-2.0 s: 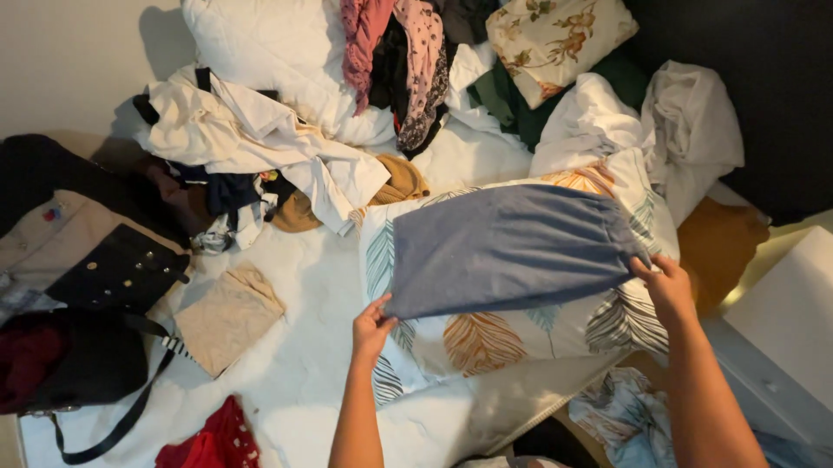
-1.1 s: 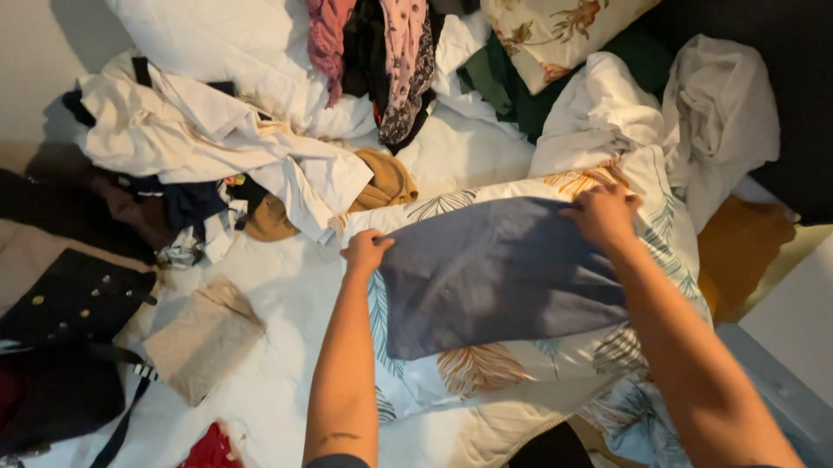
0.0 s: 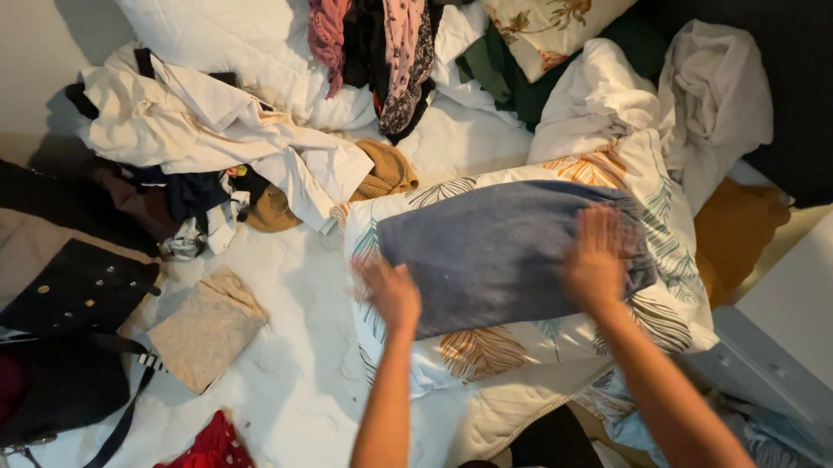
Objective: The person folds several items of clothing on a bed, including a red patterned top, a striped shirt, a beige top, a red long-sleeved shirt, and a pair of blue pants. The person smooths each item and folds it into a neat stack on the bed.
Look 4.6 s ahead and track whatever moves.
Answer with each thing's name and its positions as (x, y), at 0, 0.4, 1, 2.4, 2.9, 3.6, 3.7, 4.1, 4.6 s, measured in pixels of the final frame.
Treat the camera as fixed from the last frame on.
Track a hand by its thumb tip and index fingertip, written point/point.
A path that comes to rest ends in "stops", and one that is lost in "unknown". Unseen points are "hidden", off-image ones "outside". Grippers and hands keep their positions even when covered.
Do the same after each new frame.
blue pants: (510, 257) (504, 258) (501, 252) (501, 255) (503, 258) (509, 261) (513, 263) (505, 274) (509, 272)
left hand: (402, 265)/(374, 252) (458, 272)/(444, 244) (401, 238)/(369, 221) (425, 247)/(409, 220) (475, 273)/(466, 244) (405, 296)/(373, 287) (411, 302)/(386, 294) (399, 317)/(401, 309) (375, 259)/(394, 257)
right hand: (560, 249)/(582, 210) (516, 263)/(520, 228) (552, 229)/(580, 191) (549, 223)/(569, 184) (477, 279)/(483, 245) (600, 329)/(626, 296) (550, 332)/(558, 297) (434, 370)/(436, 311) (438, 359)/(425, 328)

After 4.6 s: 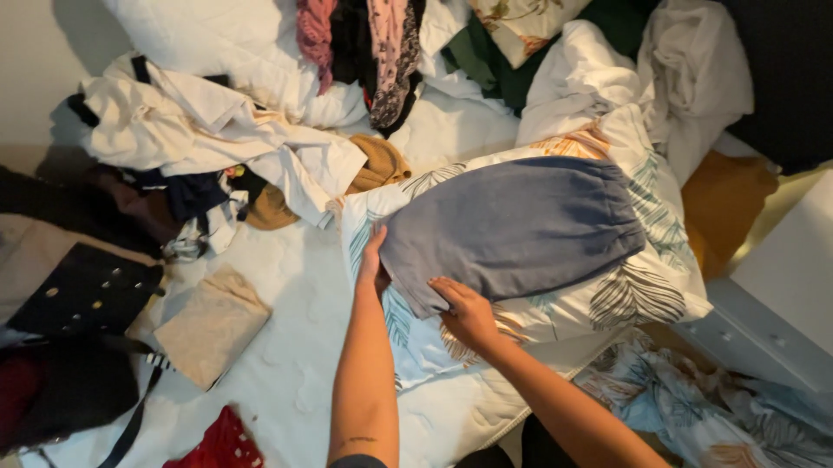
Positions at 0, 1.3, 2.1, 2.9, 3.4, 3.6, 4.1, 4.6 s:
blue pants: (510, 230) (536, 219) (554, 221) (608, 212) (588, 211) (592, 214) (520, 196) (506, 219)
left hand: (383, 228)/(401, 228) (462, 254)/(450, 241) (497, 178)/(494, 145) (636, 125)/(617, 117) (551, 187)/(503, 188) (580, 213)/(561, 202) (532, 243)/(560, 214) (481, 234)/(455, 222)
right hand: (446, 312)/(432, 282) (502, 307)/(512, 268) (559, 287)/(561, 275) (636, 282)/(611, 273) (641, 248)/(662, 235) (608, 227)/(624, 215) (608, 161)/(562, 177) (537, 231)/(557, 190)

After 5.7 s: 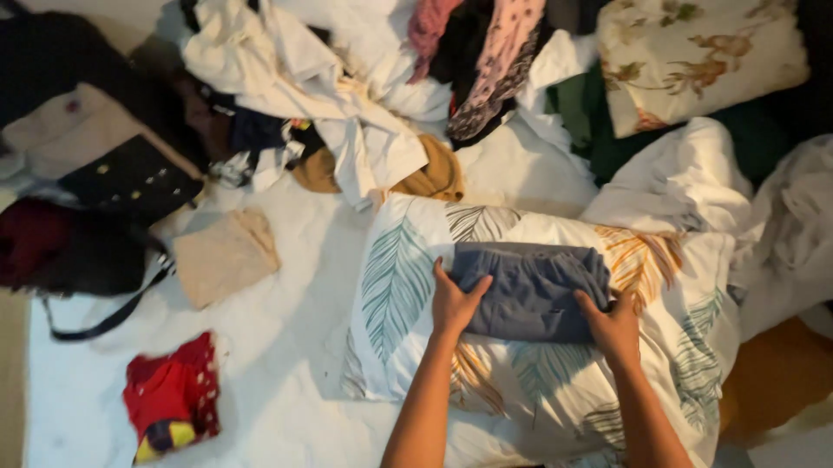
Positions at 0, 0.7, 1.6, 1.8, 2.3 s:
blue pants: (528, 291) (461, 289) (242, 263) (210, 260) (215, 258)
left hand: (488, 280)/(436, 257) (402, 289)/(392, 271) (220, 298)/(206, 272) (198, 298)/(180, 272) (189, 290)/(179, 284)
right hand: (580, 293)/(639, 268) (527, 286)/(527, 278) (290, 268)/(280, 245) (261, 266)/(245, 243) (268, 268)/(273, 239)

